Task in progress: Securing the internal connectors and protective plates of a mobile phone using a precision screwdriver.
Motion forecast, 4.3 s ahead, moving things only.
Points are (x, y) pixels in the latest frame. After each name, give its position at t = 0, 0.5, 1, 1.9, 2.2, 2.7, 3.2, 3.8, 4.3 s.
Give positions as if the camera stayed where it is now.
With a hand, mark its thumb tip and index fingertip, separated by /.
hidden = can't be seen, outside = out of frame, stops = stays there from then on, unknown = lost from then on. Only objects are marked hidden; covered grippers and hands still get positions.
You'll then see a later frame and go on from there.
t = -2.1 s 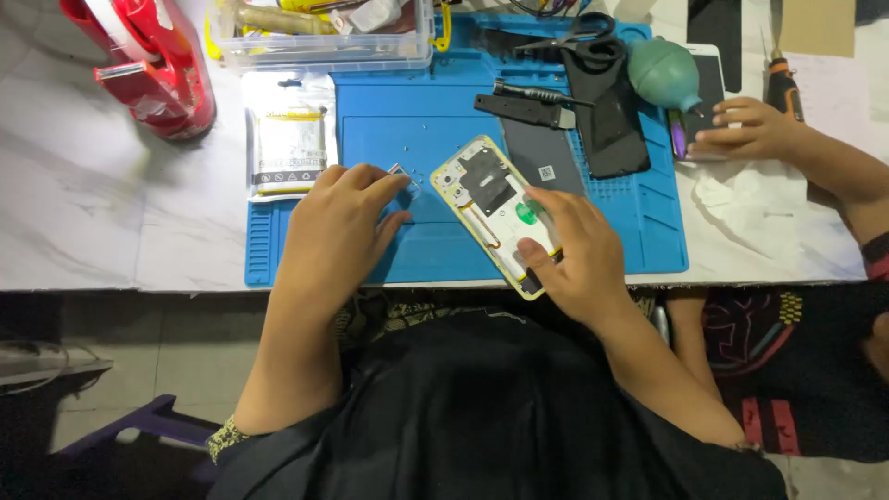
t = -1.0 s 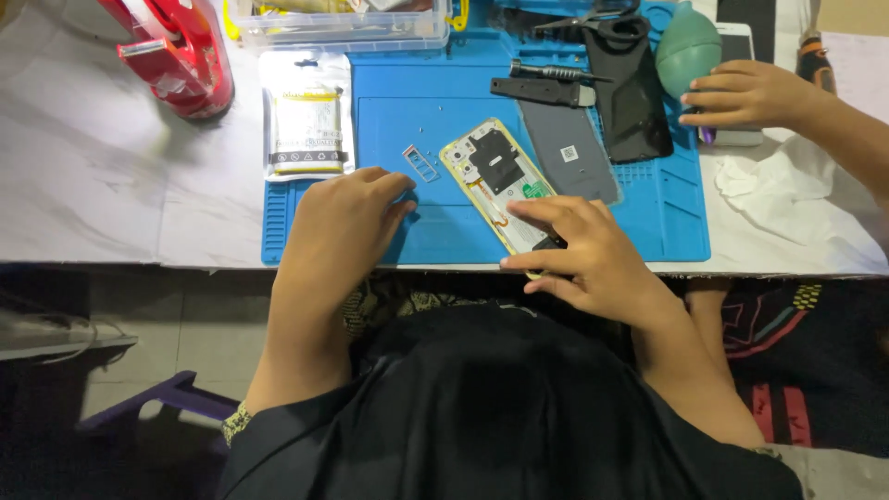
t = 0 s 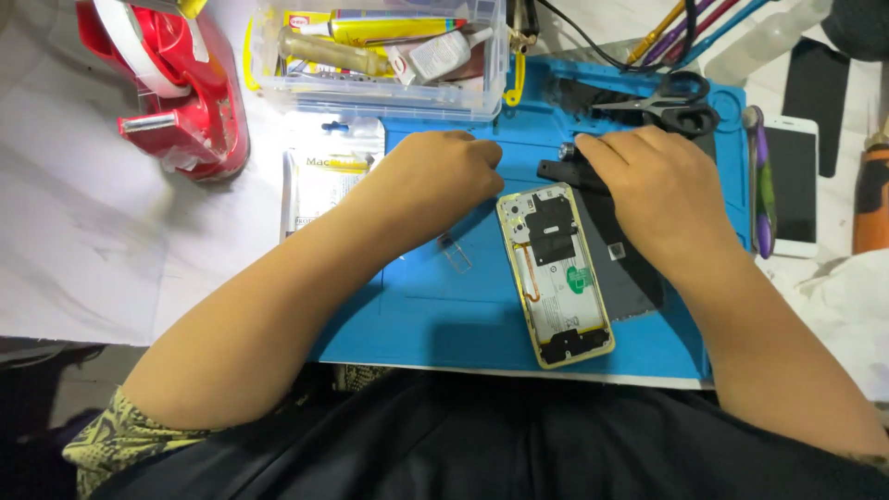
dark grey precision screwdriver: (572, 151) (613, 165) (629, 160) (609, 150) (608, 148) (612, 148) (681, 176) (646, 192) (585, 197)
left hand: (442, 188)/(459, 196) (455, 177)/(469, 178) (447, 172)/(464, 179) (461, 172)/(483, 187) (467, 178)/(485, 177) (490, 171)/(511, 162) (538, 197)/(537, 162) (525, 186)/(536, 167) (515, 189)/(521, 195)
right hand: (623, 163)/(587, 137) (607, 133)/(604, 136) (600, 167)/(636, 145) (592, 166)/(601, 122) (593, 164)/(604, 120) (587, 167)/(609, 119) (620, 189)/(766, 170) (588, 209)/(713, 185) (560, 228)/(606, 164)

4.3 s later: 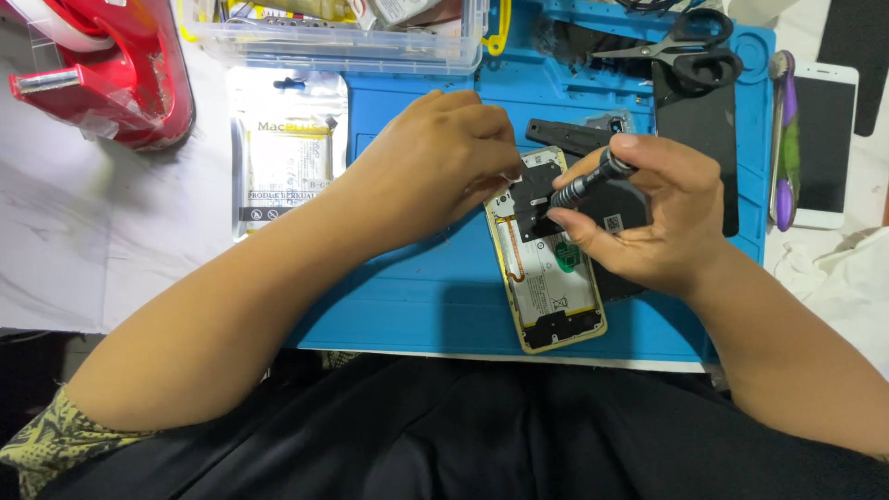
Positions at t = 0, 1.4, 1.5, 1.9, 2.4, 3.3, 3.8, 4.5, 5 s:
dark grey precision screwdriver: (586, 183) (677, 247) (678, 248) (673, 243) (668, 242) (679, 237) (663, 208) (576, 181) (570, 184)
left hand: (504, 171)/(510, 177) (564, 178)/(556, 191) (567, 177)/(555, 190) (565, 174)/(553, 187) (563, 174)/(560, 186) (564, 180)/(558, 192) (539, 136)/(555, 130) (490, 74)/(507, 76) (493, 78)/(511, 84)
right hand: (555, 217)/(615, 145) (615, 237)/(635, 196) (613, 240)/(636, 195) (618, 237)/(639, 196) (613, 230)/(638, 189) (627, 233)/(643, 186) (604, 206)/(766, 218) (550, 208)/(603, 161) (544, 212)/(594, 163)

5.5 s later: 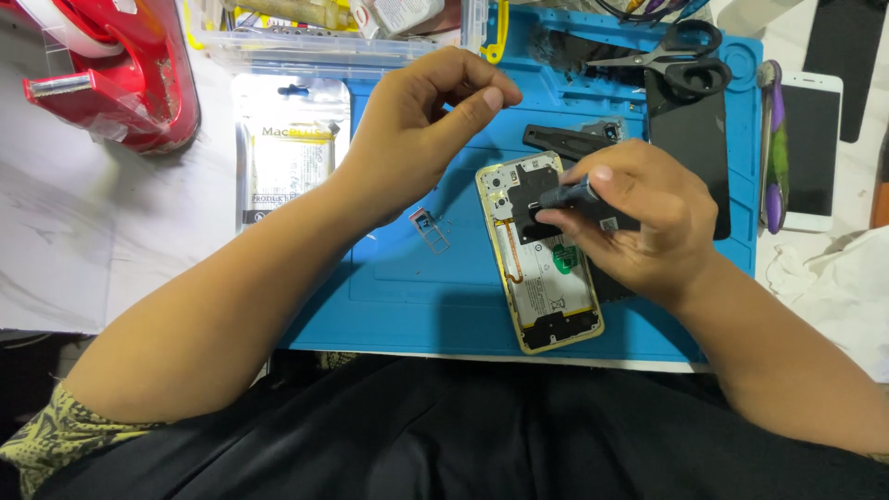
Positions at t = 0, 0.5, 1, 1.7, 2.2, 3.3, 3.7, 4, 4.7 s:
dark grey precision screwdriver: (571, 196) (560, 211) (559, 206) (551, 208) (552, 215) (612, 182) (611, 178) (623, 201) (656, 244)
left hand: (500, 92)/(512, 98) (434, 163)/(440, 172) (427, 196)/(420, 187) (421, 191)/(434, 197) (426, 199)/(434, 206) (413, 179)/(429, 200) (414, 186)/(422, 211) (446, 188)/(458, 208) (536, 201)/(536, 212)
right hand: (541, 214)/(599, 179) (548, 214)/(574, 200) (538, 228)/(580, 197) (545, 231)/(572, 205) (562, 217)/(563, 203) (568, 202)/(677, 171) (567, 199)/(668, 160) (571, 215)/(711, 187) (606, 243)/(626, 223)

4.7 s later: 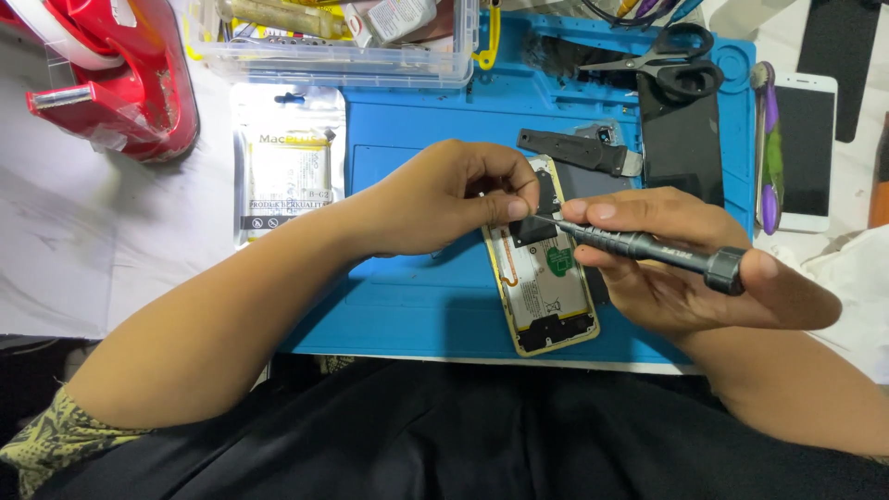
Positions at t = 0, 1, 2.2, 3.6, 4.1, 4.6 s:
dark grey precision screwdriver: (643, 247) (638, 237) (531, 213) (505, 244) (498, 255) (496, 252)
left hand: (526, 206)/(526, 216) (531, 204)/(546, 206) (487, 180)/(488, 173) (420, 212)/(433, 229) (434, 236)/(434, 226) (436, 236)/(445, 230)
right hand: (594, 246)/(612, 226) (571, 239)/(739, 252) (509, 238)/(571, 190) (513, 238)/(519, 252) (486, 258)/(487, 280) (489, 259)/(492, 272)

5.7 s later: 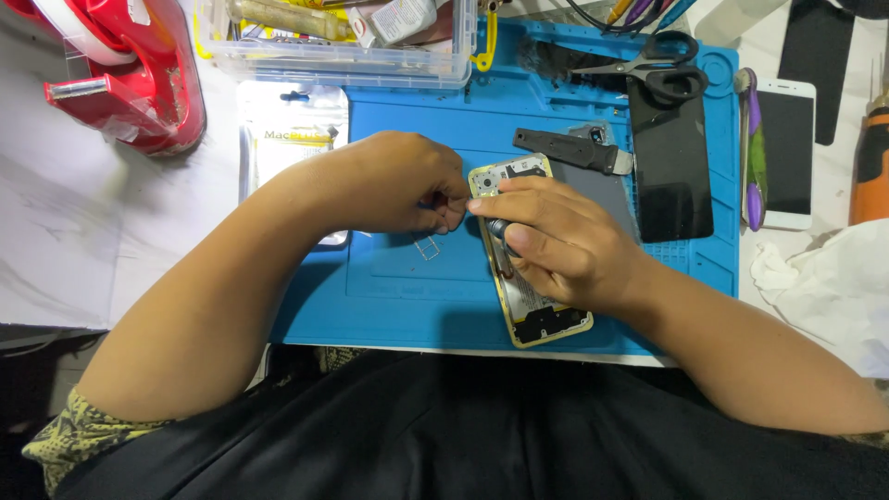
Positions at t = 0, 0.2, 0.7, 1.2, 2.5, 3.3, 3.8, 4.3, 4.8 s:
dark grey precision screwdriver: (500, 229) (505, 227) (538, 209) (614, 180) (622, 183) (592, 177) (562, 181) (542, 188) (558, 175)
left hand: (441, 230)/(444, 224) (449, 218)/(449, 219) (479, 196)/(481, 194) (508, 189)/(510, 162) (516, 188)/(508, 167) (501, 172)/(501, 152) (454, 227)/(480, 199) (452, 229)/(475, 198) (459, 205)/(470, 186)
right hand: (499, 244)/(503, 239) (506, 241)/(513, 243) (517, 220)/(574, 187) (577, 194)/(703, 160) (576, 191)/(710, 177) (554, 190)/(671, 163) (541, 200)/(620, 159) (529, 198)/(578, 169) (544, 192)/(605, 154)

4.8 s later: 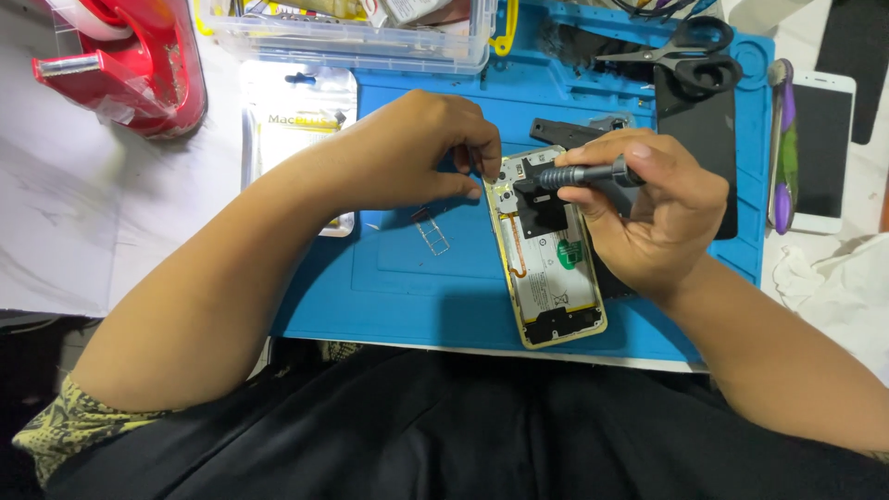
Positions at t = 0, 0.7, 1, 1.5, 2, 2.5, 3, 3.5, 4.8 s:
dark grey precision screwdriver: (583, 175) (560, 176) (551, 173) (551, 161) (539, 172) (545, 172) (536, 176) (525, 187) (603, 151)
left hand: (473, 200)/(485, 182) (447, 222)/(445, 211) (431, 230)/(440, 222) (435, 222)/(441, 222) (451, 208)/(453, 220) (438, 248)/(442, 237) (425, 221)/(433, 250) (475, 208)/(466, 222) (506, 188)/(514, 150)
right hand: (565, 191)/(639, 155) (546, 190)/(595, 160) (543, 178)/(585, 154) (538, 190)/(583, 136) (519, 184)/(564, 162) (518, 196)/(574, 159) (532, 188)/(556, 165) (530, 193)/(544, 185) (560, 168)/(667, 125)

